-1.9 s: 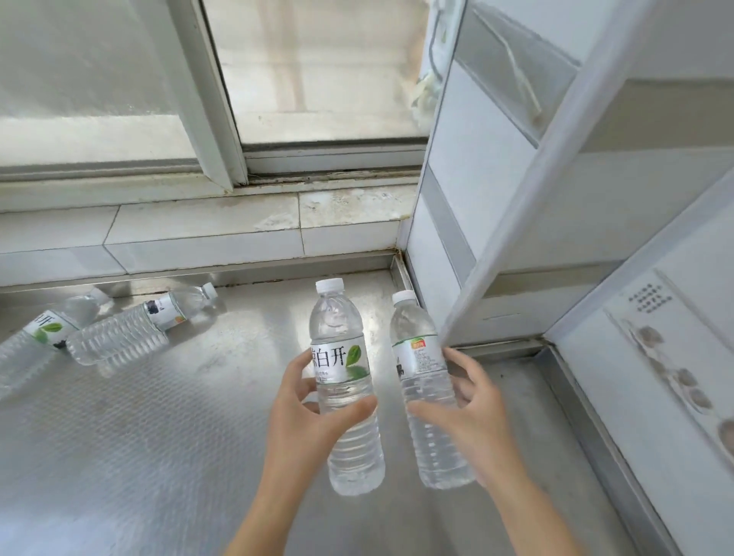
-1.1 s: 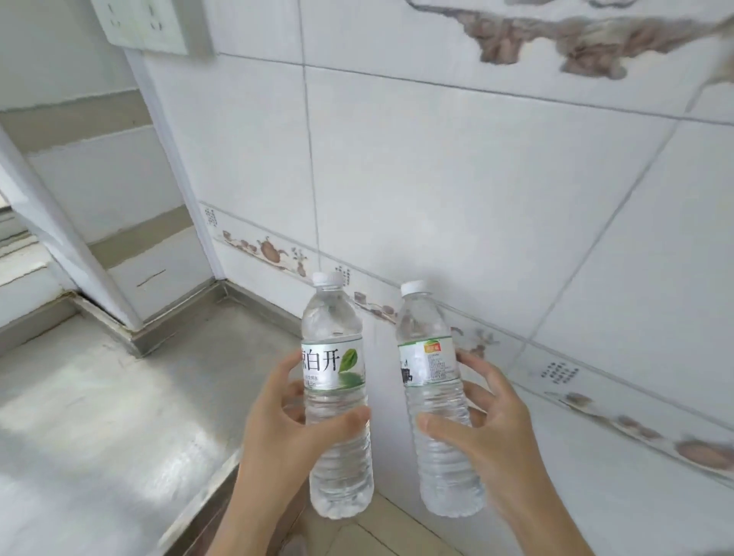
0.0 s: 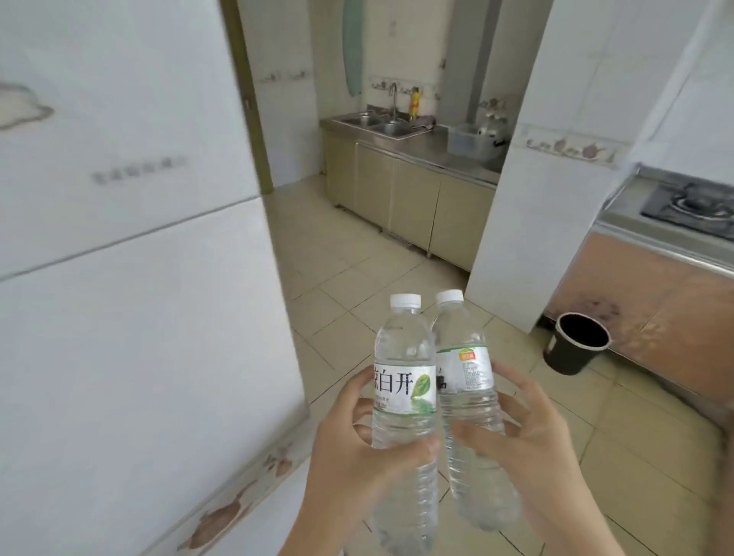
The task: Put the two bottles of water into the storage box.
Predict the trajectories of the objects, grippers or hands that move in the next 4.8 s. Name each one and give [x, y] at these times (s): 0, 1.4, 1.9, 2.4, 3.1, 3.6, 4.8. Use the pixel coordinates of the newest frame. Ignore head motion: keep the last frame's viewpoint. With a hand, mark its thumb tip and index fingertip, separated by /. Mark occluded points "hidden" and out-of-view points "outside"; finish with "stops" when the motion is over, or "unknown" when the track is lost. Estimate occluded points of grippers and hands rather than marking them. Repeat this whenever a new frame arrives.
clear water bottle with white cap: [405, 422] [436, 148] [444, 127] [441, 110] [455, 95] [467, 92] [472, 115]
clear water bottle with white cap: [471, 410] [468, 151] [468, 126] [461, 114] [469, 98] [478, 92] [480, 116]
left hand: [436, 456]/[393, 374] [444, 157]/[427, 147] [452, 133]/[436, 127] [446, 118]/[437, 112] [460, 103]/[454, 98] [472, 100]/[466, 95] [473, 128]/[477, 118]
right hand: [449, 437]/[481, 366] [463, 169]/[474, 148] [463, 141]/[472, 125] [456, 126]/[465, 113] [463, 108]/[475, 99] [473, 103]/[483, 91] [478, 123]/[485, 118]

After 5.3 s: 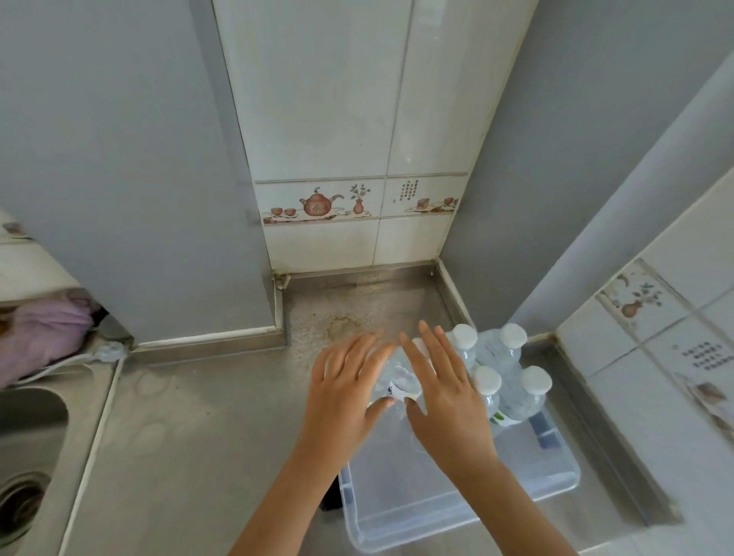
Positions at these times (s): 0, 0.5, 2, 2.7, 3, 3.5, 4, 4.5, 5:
left hand: [395, 402]/[389, 343] [499, 463]/[491, 416] unknown
right hand: [410, 404]/[407, 342] [517, 515]/[547, 445] unknown

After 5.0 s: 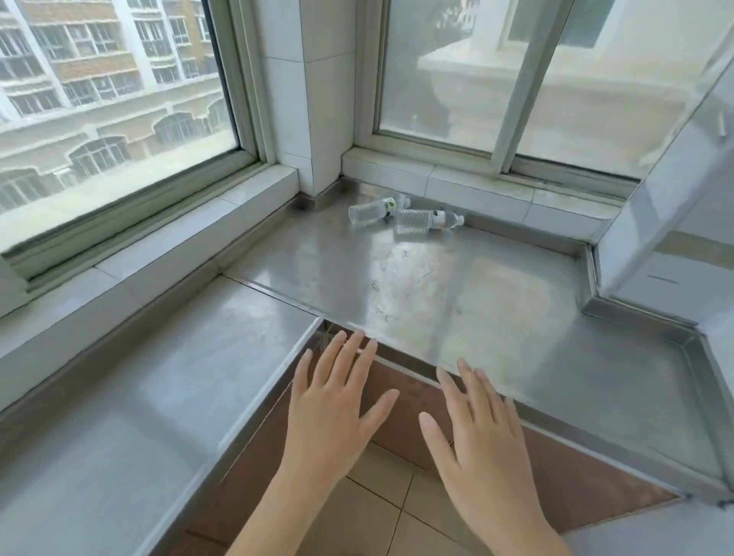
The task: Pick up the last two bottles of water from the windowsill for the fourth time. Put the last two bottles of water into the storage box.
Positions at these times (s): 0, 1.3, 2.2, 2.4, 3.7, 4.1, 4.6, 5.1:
clear water bottle with green leaf label: [377, 210] [377, 210] [384, 211] [383, 211] [369, 187] [329, 213] [111, 492] hidden
clear water bottle with green leaf label: [427, 220] [427, 220] [422, 222] [426, 231] [421, 199] [388, 204] [230, 365] hidden
left hand: [391, 389]/[368, 346] [394, 208]/[381, 207] [388, 212]/[377, 204] [390, 211]/[376, 204] [384, 184]/[357, 173] [355, 208]/[297, 190] [175, 438]/outside unknown
right hand: [428, 410]/[437, 370] [410, 204]/[418, 204] [416, 208]/[417, 209] [414, 214]/[438, 215] [412, 191]/[430, 168] [393, 206]/[389, 160] [241, 408]/[183, 289] unknown

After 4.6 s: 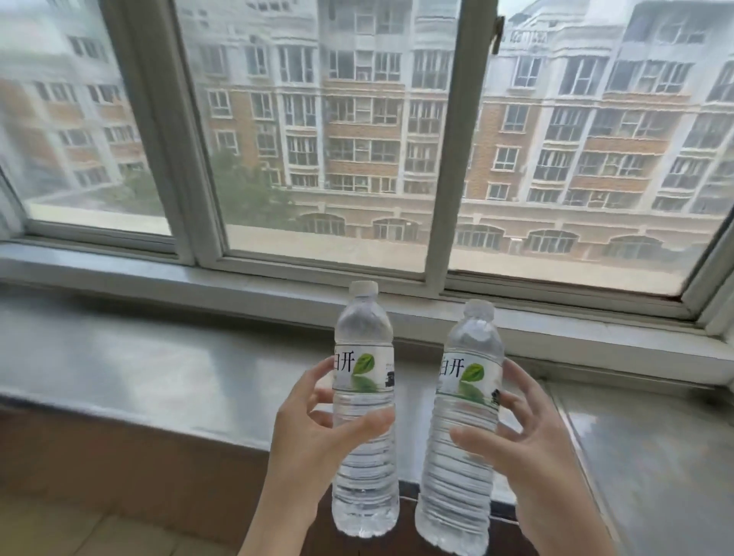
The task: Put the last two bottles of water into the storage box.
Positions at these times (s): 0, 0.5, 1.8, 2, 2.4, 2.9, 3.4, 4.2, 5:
clear water bottle with green leaf label: [365, 410] outside hidden hidden hidden hidden hidden hidden hidden
clear water bottle with green leaf label: [464, 429] outside hidden hidden hidden hidden hidden hidden hidden
left hand: [403, 424]/[339, 358] outside unknown
right hand: [441, 457]/[488, 358] outside unknown

